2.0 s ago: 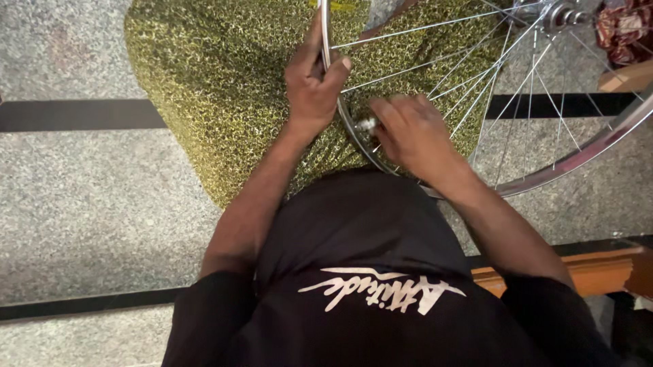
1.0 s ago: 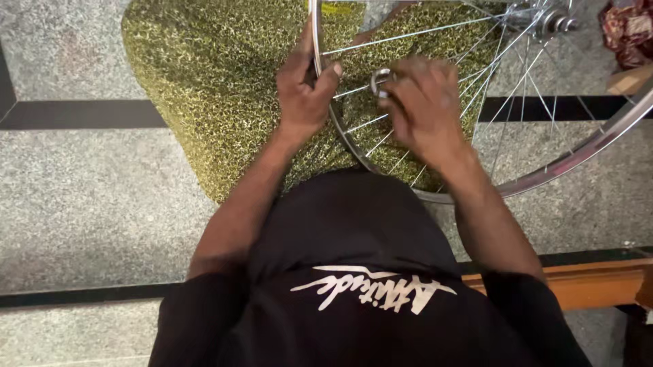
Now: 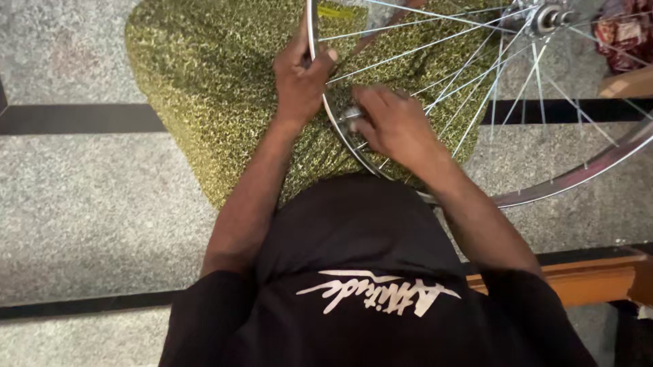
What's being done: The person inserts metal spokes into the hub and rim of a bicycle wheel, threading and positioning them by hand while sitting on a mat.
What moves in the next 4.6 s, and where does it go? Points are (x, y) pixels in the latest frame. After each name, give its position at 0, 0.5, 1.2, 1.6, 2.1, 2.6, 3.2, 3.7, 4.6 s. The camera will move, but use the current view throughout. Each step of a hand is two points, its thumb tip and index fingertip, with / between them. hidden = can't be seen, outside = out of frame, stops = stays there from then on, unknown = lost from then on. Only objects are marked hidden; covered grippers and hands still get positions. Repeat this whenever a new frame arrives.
ring-shaped metal spoke wrench: (350, 116) (348, 121) (347, 124) (351, 121) (361, 115) (361, 127) (360, 125) (354, 127) (361, 124)
left hand: (333, 49)/(310, 8) (332, 54)/(311, 10) (330, 55)/(309, 14) (335, 55)/(308, 7) (350, 65)/(311, 13) (347, 53)/(323, 7) (349, 56)/(327, 3) (343, 54)/(323, 5) (340, 59)/(321, 10)
right hand: (352, 122)/(358, 101) (362, 115)/(361, 107) (363, 120)/(357, 107) (364, 131)/(355, 107) (360, 111)/(368, 111) (368, 123)/(370, 113) (371, 124)/(366, 121) (369, 122)/(360, 107) (366, 143)/(368, 133)

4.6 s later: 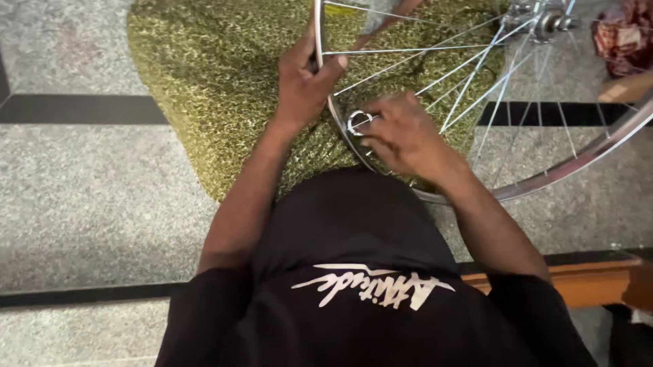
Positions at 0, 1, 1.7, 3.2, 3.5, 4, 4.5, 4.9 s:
ring-shaped metal spoke wrench: (360, 123) (353, 121) (352, 117) (351, 123) (353, 126) (386, 99) (360, 124) (364, 121)
left hand: (340, 59)/(323, 9) (336, 45)/outside (334, 60)/(325, 26) (339, 64)/(323, 24) (344, 64)/(320, 14) (341, 57)/(317, 9) (349, 62)/(324, 12) (349, 64)/(324, 13)
right hand: (365, 142)/(367, 133) (360, 131)/(355, 128) (360, 131)/(367, 125) (368, 131)/(357, 111) (369, 120)/(357, 103) (392, 119)/(395, 108) (367, 126)/(366, 106) (365, 133)/(370, 102)

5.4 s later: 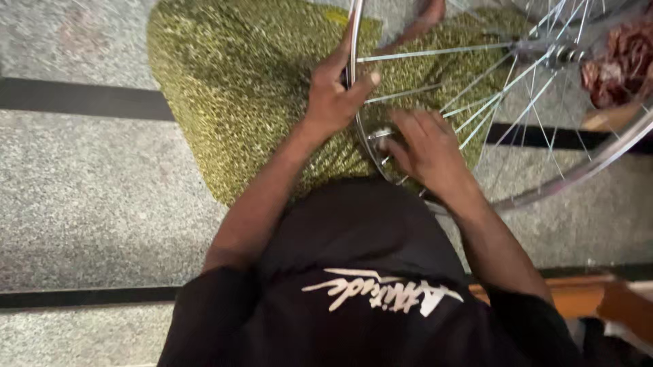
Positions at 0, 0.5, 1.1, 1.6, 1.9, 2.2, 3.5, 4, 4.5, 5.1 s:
ring-shaped metal spoke wrench: (382, 136) (377, 139) (377, 137) (374, 136) (403, 104) (365, 112) (359, 131) (365, 128) (361, 130) (370, 127)
left hand: (371, 76)/(349, 17) (375, 80)/(358, 25) (374, 76)/(354, 21) (367, 78)/(347, 23) (367, 80)/(350, 29) (364, 47)/outside (355, 69)/(349, 58) (351, 74)/(343, 39) (356, 70)/(347, 34) (359, 71)/(347, 25)
right hand: (387, 142)/(390, 115) (392, 148)/(385, 121) (387, 145)/(376, 121) (384, 152)/(376, 126) (392, 120)/(399, 122) (375, 108)/(371, 104) (374, 123)/(370, 108) (375, 137)/(381, 136) (375, 134)/(370, 120) (369, 140)/(375, 131)

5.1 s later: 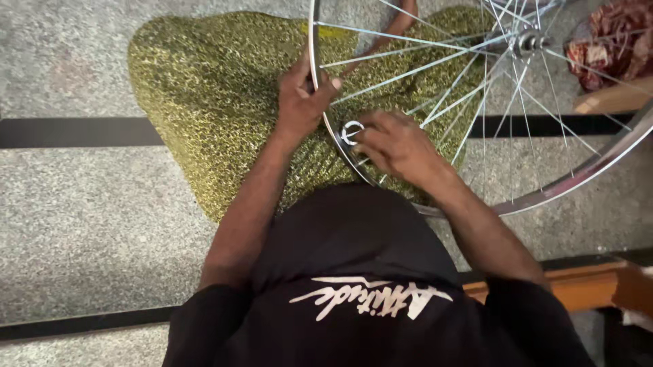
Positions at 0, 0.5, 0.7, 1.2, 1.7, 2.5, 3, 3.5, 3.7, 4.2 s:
ring-shaped metal spoke wrench: (353, 134) (365, 110) (355, 100) (354, 129) (361, 154) (365, 137) (373, 145) (390, 146) (391, 144) (374, 130)
left hand: (339, 81)/(323, 39) (339, 82)/(315, 36) (343, 84)/(300, 26) (346, 74)/(329, 34) (346, 84)/(317, 34) (345, 81)/(321, 37) (348, 81)/(319, 28) (354, 82)/(328, 23) (351, 80)/(323, 22) (352, 84)/(325, 29)
right hand: (354, 147)/(358, 137) (367, 117)/(369, 120) (361, 102)/(365, 106) (361, 128)/(359, 116) (363, 143)/(360, 141) (361, 143)/(368, 137) (377, 146)/(378, 148) (404, 143)/(390, 130) (406, 142)/(394, 126) (385, 118)/(373, 120)

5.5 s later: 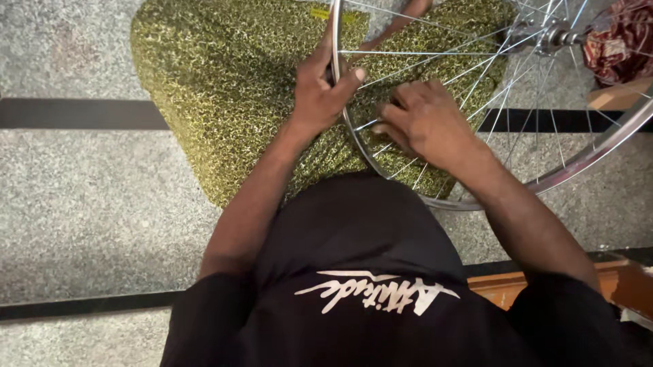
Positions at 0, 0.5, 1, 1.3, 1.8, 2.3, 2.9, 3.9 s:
ring-shaped metal spoke wrench: (380, 122) (366, 128) (369, 129) (372, 130) (368, 123) (397, 118) (382, 127) (406, 114)
left hand: (361, 71)/(337, 15) (367, 74)/(343, 17) (363, 76)/(338, 19) (360, 77)/(338, 25) (355, 73)/(327, 19) (366, 28)/(361, 21) (361, 25)/(354, 13) (365, 47)/outside
right hand: (379, 132)/(390, 116) (372, 137)/(374, 113) (378, 134)/(375, 109) (371, 148)/(376, 142) (370, 139)/(375, 135) (402, 124)/(402, 120) (379, 139)/(376, 133) (391, 120)/(401, 120)

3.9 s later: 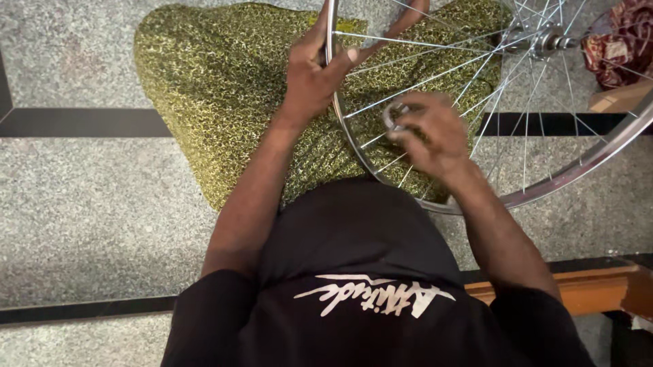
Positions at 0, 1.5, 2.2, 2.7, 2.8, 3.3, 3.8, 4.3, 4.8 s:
silver spoked bicycle wheel: (531, 42) (526, 41) (521, 33) (523, 33) (520, 36) (525, 38) (525, 37) (519, 30) (515, 40)
ring-shaped metal spoke wrench: (395, 116) (352, 121) (359, 131) (337, 114) (337, 114) (337, 114) (335, 105) (332, 96) (348, 107)
left hand: (356, 51)/outside (342, 55)/(311, 8) (339, 58)/(318, 10) (334, 58)/(322, 22) (331, 60)/(319, 22) (302, 52)/(316, 47) (324, 109)/(318, 102) (331, 97)/(329, 86) (320, 37)/outside
right hand: (384, 123)/(393, 123) (355, 120)/(358, 116) (355, 134)/(359, 124) (353, 139)/(351, 130) (349, 137)/(347, 131) (374, 125)/(355, 120) (358, 131)/(347, 115) (349, 105)/(342, 91) (355, 103)/(358, 107)

